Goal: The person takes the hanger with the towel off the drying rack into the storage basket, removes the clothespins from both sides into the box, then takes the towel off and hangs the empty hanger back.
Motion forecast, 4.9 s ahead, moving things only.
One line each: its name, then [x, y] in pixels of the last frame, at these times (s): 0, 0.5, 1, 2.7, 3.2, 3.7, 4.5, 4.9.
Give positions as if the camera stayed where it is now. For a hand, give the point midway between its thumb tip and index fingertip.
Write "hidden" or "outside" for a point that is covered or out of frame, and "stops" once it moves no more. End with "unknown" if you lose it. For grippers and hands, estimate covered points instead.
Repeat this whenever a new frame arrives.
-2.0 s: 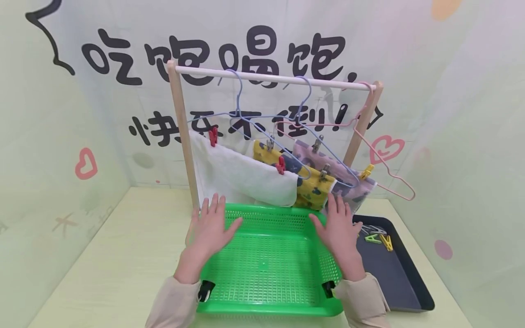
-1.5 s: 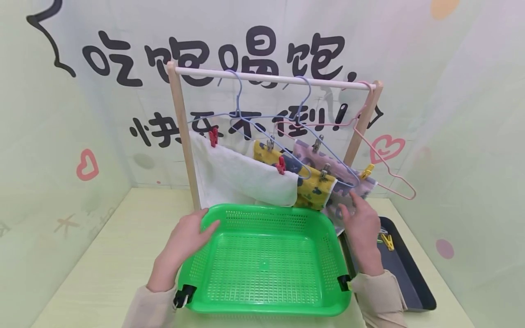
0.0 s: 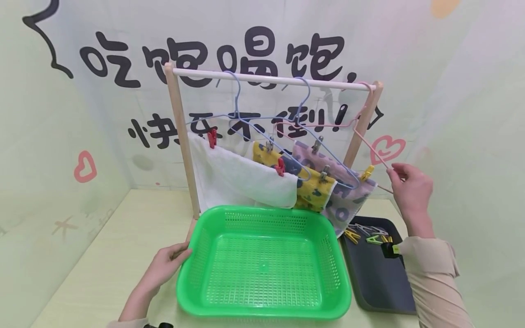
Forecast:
pink wire hanger: [349, 149] [348, 150] [355, 144] hidden hidden hidden [338, 156] [287, 186]
pink and gray lettered towel: [345, 190] [345, 191] [345, 188] hidden hidden hidden [309, 214] [278, 246]
yellow clothespin: [367, 173] [366, 175] [374, 171] hidden hidden hidden [377, 197] [332, 219]
gray clothespin: [317, 144] [317, 145] [324, 140] hidden hidden hidden [293, 165] [258, 200]

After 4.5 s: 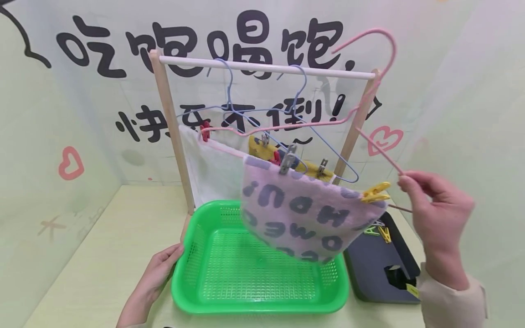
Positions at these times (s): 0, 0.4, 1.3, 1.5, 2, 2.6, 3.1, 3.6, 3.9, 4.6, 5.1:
pink wire hanger: [335, 150] [281, 182] [262, 224] [261, 229] [259, 239] stops
pink and gray lettered towel: [304, 211] [271, 245] [256, 272] stops
yellow clothespin: [377, 193] [329, 216] [302, 246] [302, 250] [301, 257] [301, 259] [301, 259] [302, 260] [302, 259] [345, 234] [364, 242]
gray clothespin: [288, 159] [250, 196] [234, 240] [234, 245] [233, 256] stops
left hand: [179, 244] [179, 244] [168, 238] [169, 243] [172, 256] stops
right hand: [395, 176] [340, 199] [304, 230] [303, 234] [299, 241] [294, 243] [291, 247] [292, 248] [294, 245] [341, 227] [360, 233]

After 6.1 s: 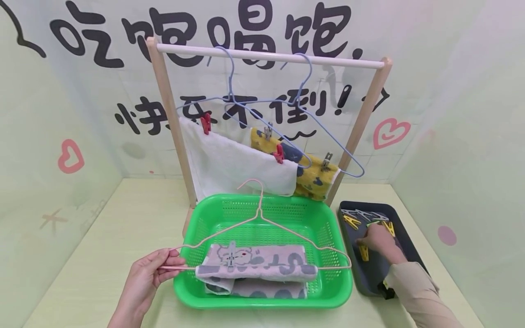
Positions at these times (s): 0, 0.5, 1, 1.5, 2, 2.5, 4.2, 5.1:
gray clothespin: [231, 255] [231, 255] [231, 254] [231, 254] [232, 254] [233, 254] [234, 255] [240, 248]
right hand: [354, 243] [350, 242] [348, 241] [348, 227] [331, 221] [301, 224] [227, 248] [232, 240]

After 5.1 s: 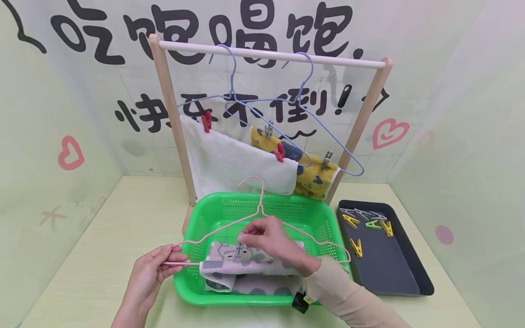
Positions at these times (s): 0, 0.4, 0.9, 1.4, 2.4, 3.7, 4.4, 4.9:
pink wire hanger: [261, 232] [260, 232] [260, 232] [260, 233] [260, 233] [256, 226] [251, 220] [251, 215]
gray clothespin: [240, 246] [269, 233] [317, 228] [351, 222] [367, 241] stops
right hand: [233, 237] [264, 226] [311, 222] [347, 219] [361, 237] [350, 227] [302, 240] [296, 244]

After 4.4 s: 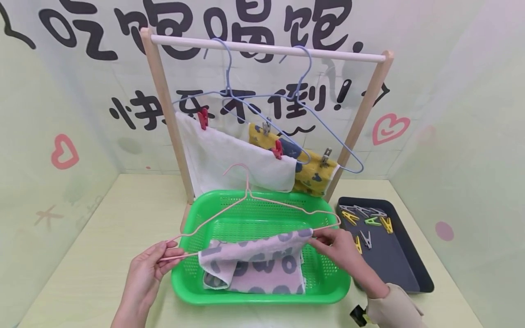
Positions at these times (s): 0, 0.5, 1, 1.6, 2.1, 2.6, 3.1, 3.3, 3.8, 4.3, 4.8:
pink wire hanger: [249, 219] [249, 214] [238, 204] [244, 211] [237, 204] [233, 202] [244, 213] [247, 214] [246, 216] [251, 224] [259, 230]
pink and gray lettered towel: [255, 262] [254, 259] [258, 250] [261, 253] [264, 248] [261, 248] [256, 257] [254, 264] stops
left hand: [164, 242] [164, 238] [154, 233] [156, 236] [150, 233] [146, 232] [154, 234] [156, 234] [156, 236] [158, 239] [167, 242]
right hand: [301, 238] [295, 242] [299, 260] [299, 231] [296, 252] [299, 268] [301, 228] [296, 232] [323, 218] [321, 225] [321, 237]

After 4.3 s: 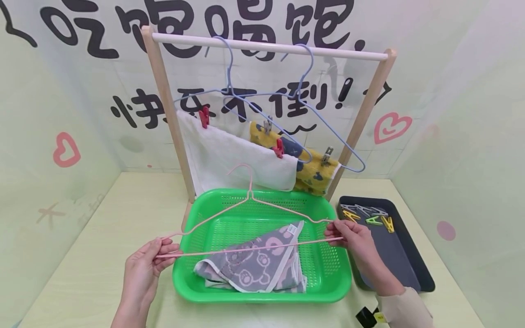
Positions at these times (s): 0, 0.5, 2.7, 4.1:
pink wire hanger: [252, 223] [259, 229] [427, 205] [349, 131]
left hand: [159, 238] [168, 240] [182, 218] [182, 218]
right hand: [322, 224] [322, 237] [507, 256] [399, 168]

